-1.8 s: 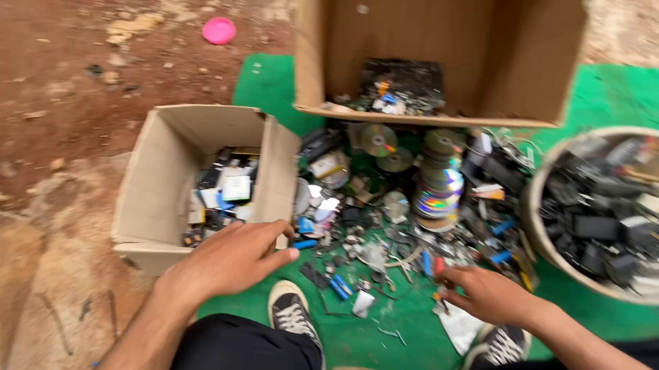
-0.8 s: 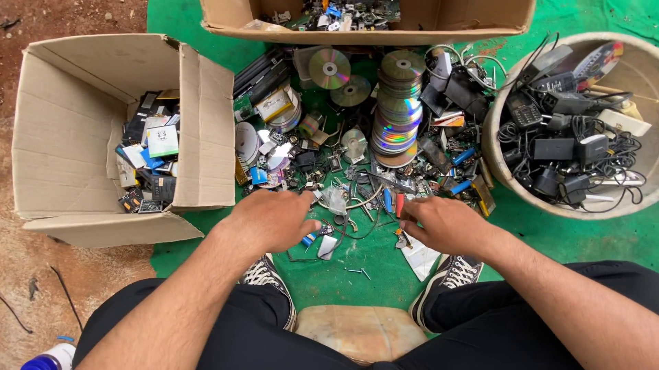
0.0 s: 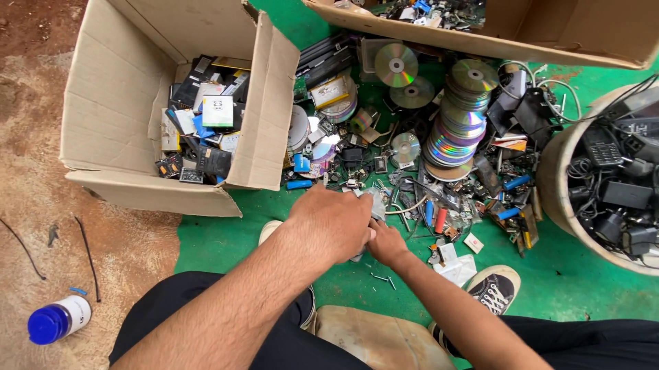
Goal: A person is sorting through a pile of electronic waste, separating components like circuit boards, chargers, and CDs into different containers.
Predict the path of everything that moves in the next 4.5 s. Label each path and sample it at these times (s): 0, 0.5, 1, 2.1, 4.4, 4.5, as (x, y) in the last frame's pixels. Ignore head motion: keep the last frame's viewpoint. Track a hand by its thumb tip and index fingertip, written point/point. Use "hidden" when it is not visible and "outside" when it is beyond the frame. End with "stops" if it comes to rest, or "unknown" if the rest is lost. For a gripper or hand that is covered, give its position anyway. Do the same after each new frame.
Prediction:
small green circuit board: hidden hidden (440, 225) (486, 229) hidden hidden
left hand: (368, 231)/(359, 209) (369, 231)/(364, 212) (411, 247)/(418, 216) (473, 242)/(486, 212) (425, 132)/(404, 117) (401, 175)/(382, 147)
right hand: (364, 244)/(366, 237) (368, 234)/(367, 228) (457, 226)/(439, 241) (502, 219)/(483, 215) unknown

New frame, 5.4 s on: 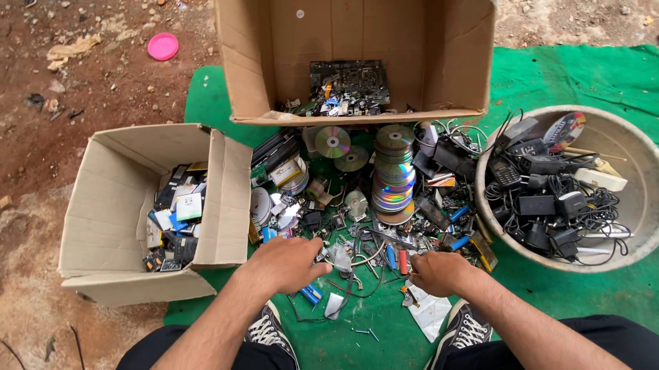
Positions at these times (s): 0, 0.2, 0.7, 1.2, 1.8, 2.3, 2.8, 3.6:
blue and white D-Link CD: hidden hidden hidden hidden (405, 219) (368, 230) (381, 240) (375, 212)
left hand: (325, 264)/(312, 253) (298, 244)/(287, 235) (293, 243)/(286, 227) (312, 257)/(299, 249) (312, 255)/(305, 241) (334, 275)/(342, 226) (353, 233)/(349, 254) (355, 214)/(359, 219)
right hand: (413, 277)/(420, 271) (407, 278)/(413, 273) (402, 256)/(411, 259) (405, 217)/(403, 222) (419, 212)/(415, 220) (395, 221)/(393, 232) (417, 213)/(426, 250) (401, 221)/(395, 239)

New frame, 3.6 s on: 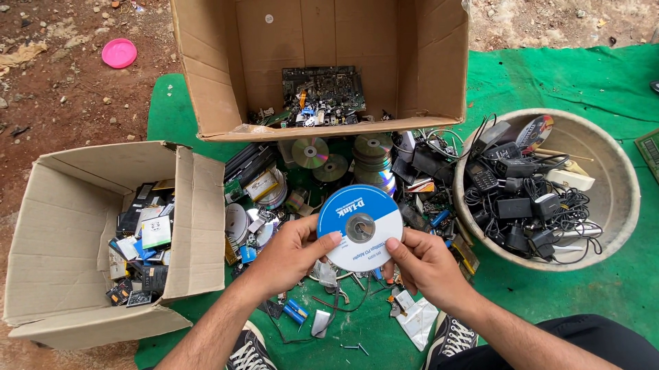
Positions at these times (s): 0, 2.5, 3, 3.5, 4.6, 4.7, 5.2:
blue and white D-Link CD: (359, 227) (534, 134) stops
left hand: (341, 237)/(346, 241) (538, 134)/(521, 129) (432, 261)/(417, 261) (319, 347)/(310, 326) (350, 354)/(345, 339) (348, 351)/(341, 340) (349, 350)/(339, 343)

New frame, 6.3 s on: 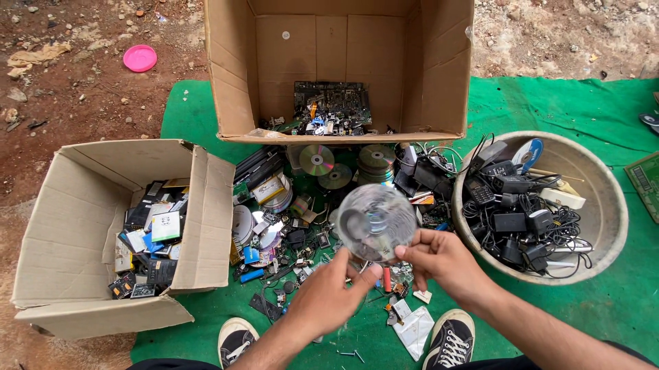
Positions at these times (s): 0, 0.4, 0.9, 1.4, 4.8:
grey karaoke CD with portrait: (376, 222) (387, 238) (390, 237) (391, 234) (525, 158)
left hand: (382, 272)/(362, 272) (365, 256)/(366, 258) (377, 262)/(381, 252) (381, 259)/(383, 253) (326, 348)/(320, 322)
right hand: (394, 252)/(397, 256) (405, 269)/(402, 277) (417, 263)/(419, 279) (419, 261)/(416, 271) outside/(399, 368)

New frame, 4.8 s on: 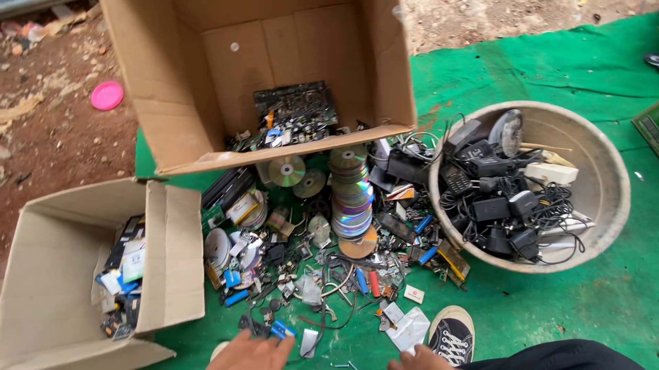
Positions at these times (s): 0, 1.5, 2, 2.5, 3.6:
colourful orange movie disc: (357, 244) (335, 235) (286, 271) (211, 356) (261, 289)
left hand: outside/(293, 348) outside/(311, 364) outside/(297, 354) (259, 312)/(258, 299) (295, 281)/(292, 255)
right hand: outside (365, 244)/(364, 237) (332, 249)/(348, 262) (327, 281)/(338, 303) (332, 281)/(335, 285)

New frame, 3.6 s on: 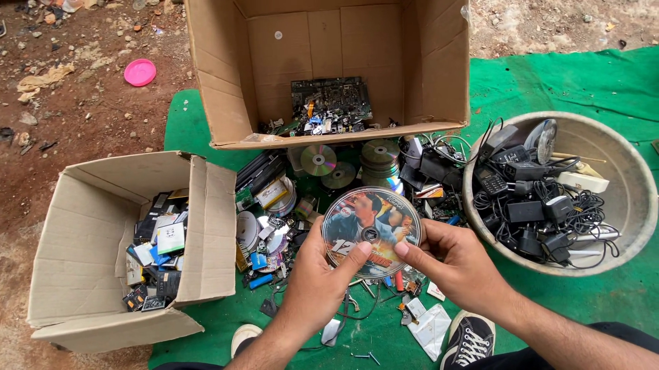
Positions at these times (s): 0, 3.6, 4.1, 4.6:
colourful orange movie disc: (371, 233) (555, 133) stops
left hand: (366, 244)/(360, 222) (509, 156)/(503, 155) (420, 257)/(415, 254) unknown

